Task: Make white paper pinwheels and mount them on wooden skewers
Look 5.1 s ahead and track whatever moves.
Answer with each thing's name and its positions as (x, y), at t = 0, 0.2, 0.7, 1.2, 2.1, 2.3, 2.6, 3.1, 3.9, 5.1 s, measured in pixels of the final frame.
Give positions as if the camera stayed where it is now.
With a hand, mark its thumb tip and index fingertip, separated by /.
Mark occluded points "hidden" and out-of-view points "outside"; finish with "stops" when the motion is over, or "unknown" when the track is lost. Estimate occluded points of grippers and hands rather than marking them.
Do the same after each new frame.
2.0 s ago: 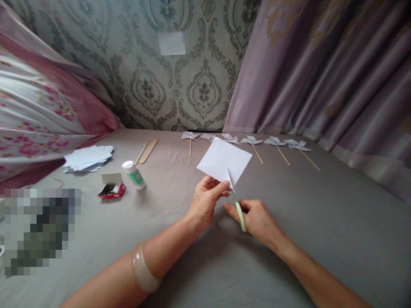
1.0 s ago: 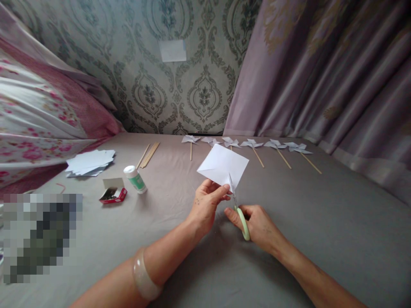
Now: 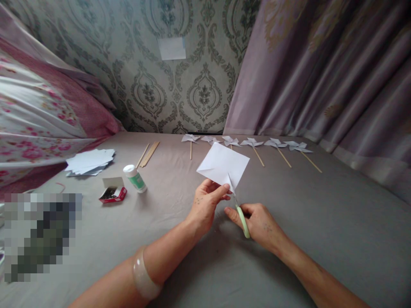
white paper square: (223, 165) (223, 164) (223, 164) (219, 164) (232, 183) (237, 176) (236, 174) (222, 164) (219, 162) (219, 161)
green-handled scissors: (239, 209) (238, 208) (238, 207) (238, 212) (264, 186) (269, 187) (265, 190) (255, 194) (240, 211) (240, 209)
left hand: (232, 185)/(227, 183) (232, 185)/(227, 183) (232, 185)/(227, 182) (229, 184)/(224, 183) (221, 188)/(223, 187) (226, 184)/(227, 183) (236, 194)/(232, 188) (228, 185)/(222, 179) (227, 181)/(222, 176) (227, 181)/(221, 175)
right hand: (223, 212)/(241, 226) (224, 211)/(242, 225) (224, 211)/(246, 226) (222, 215)/(240, 229) (247, 191)/(253, 198) (252, 187)/(252, 191) (248, 189)/(247, 194) (242, 191)/(246, 209) (225, 215)/(248, 227) (225, 213)/(249, 225)

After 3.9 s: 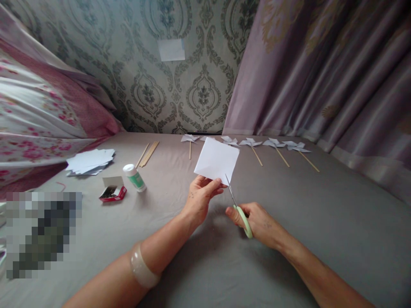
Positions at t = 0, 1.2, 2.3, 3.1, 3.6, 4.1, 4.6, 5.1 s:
white paper square: (217, 161) (217, 160) (220, 163) (220, 163) (221, 164) (221, 164) (207, 161) (227, 169)
green-handled scissors: (237, 209) (237, 208) (238, 205) (239, 204) (238, 205) (238, 205) (239, 203) (267, 185)
left hand: (224, 179)/(219, 175) (224, 180)/(219, 174) (226, 182)/(222, 178) (227, 183)/(224, 179) (228, 183)/(224, 180) (228, 184)/(224, 179) (216, 178)/(211, 178) (224, 184)/(224, 181)
right hand: (222, 213)/(245, 225) (222, 211)/(246, 223) (224, 210)/(247, 221) (225, 207)/(246, 220) (225, 207)/(245, 221) (224, 207)/(246, 221) (227, 206)/(239, 220) (250, 182)/(252, 198)

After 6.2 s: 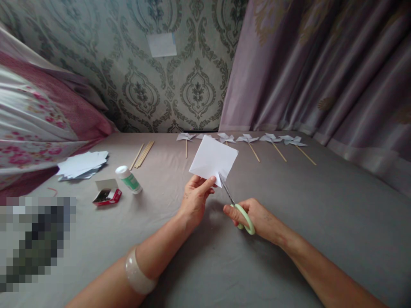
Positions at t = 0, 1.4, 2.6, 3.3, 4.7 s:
white paper square: (214, 160) (215, 161) (226, 179) (233, 170) (213, 159)
green-handled scissors: (235, 206) (234, 203) (263, 178) (262, 184) (233, 209)
left hand: (218, 178)/(214, 175) (222, 179)/(217, 179) (217, 183)/(217, 183) (230, 189)/(228, 184) (218, 177)/(211, 179)
right hand: (220, 210)/(238, 226) (218, 208)/(240, 220) (246, 180)/(251, 193) (243, 184)/(244, 192) (217, 213)/(238, 225)

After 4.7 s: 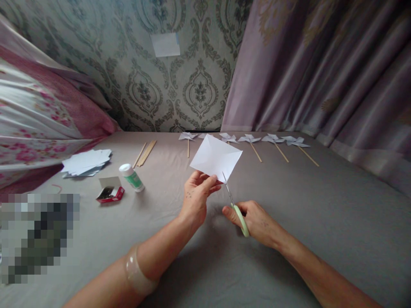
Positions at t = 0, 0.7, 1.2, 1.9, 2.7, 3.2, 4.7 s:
white paper square: (216, 158) (215, 158) (214, 156) (214, 157) (222, 160) (221, 159) (217, 182)
green-handled scissors: (235, 208) (234, 205) (237, 204) (237, 204) (239, 200) (240, 200) (283, 193)
left hand: (220, 176)/(213, 178) (219, 175)/(213, 175) (218, 175)/(213, 174) (219, 175)/(214, 173) (225, 179)/(220, 176) (224, 179)/(218, 177) (210, 182)/(205, 180)
right hand: (219, 212)/(240, 224) (219, 210)/(241, 223) (220, 207)/(243, 221) (221, 208)/(243, 222) (222, 206)/(243, 220) (223, 205)/(244, 220) (263, 204)/(283, 212)

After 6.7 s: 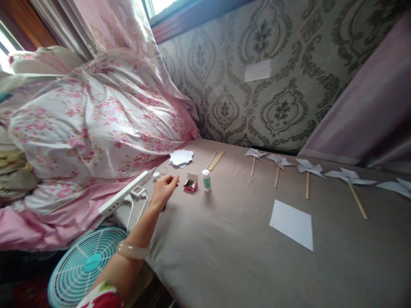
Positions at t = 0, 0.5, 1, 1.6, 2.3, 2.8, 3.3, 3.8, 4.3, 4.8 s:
green and white glue stick: (207, 181) (207, 181) (207, 180) (248, 196) (356, 232) (308, 211) (303, 210) stops
left hand: (179, 177)/(180, 184) (186, 181)/(188, 182) (207, 182)/(205, 177) (257, 206)/(249, 200) (306, 254)/(301, 239) (301, 256)/(296, 240) (302, 257)/(295, 240) (300, 255)/(293, 238) stops

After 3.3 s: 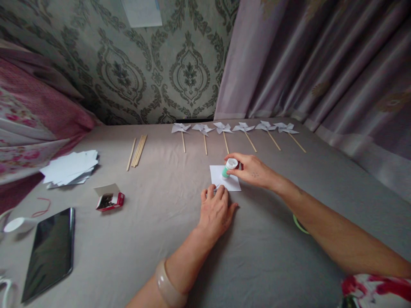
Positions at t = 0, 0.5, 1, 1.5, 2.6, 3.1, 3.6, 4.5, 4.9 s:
green and white glue stick: (229, 169) (229, 169) (229, 169) (228, 168) (228, 169) (229, 168) (228, 169) (248, 163) (253, 163)
left hand: (237, 204)/(230, 194) (236, 204)/(229, 193) (235, 204)/(228, 192) (235, 204)/(228, 192) (234, 203)/(228, 192) (234, 204)/(229, 192) (234, 204)/(229, 191) (233, 204)/(228, 193) (235, 193)/(230, 186)
right hand: (228, 171)/(224, 161) (226, 171)/(223, 160) (229, 170)/(223, 161) (226, 170)/(224, 161) (228, 171)/(223, 163) (228, 171)/(225, 163) (227, 170)/(225, 161) (254, 151)/(256, 164) (257, 172)/(253, 174)

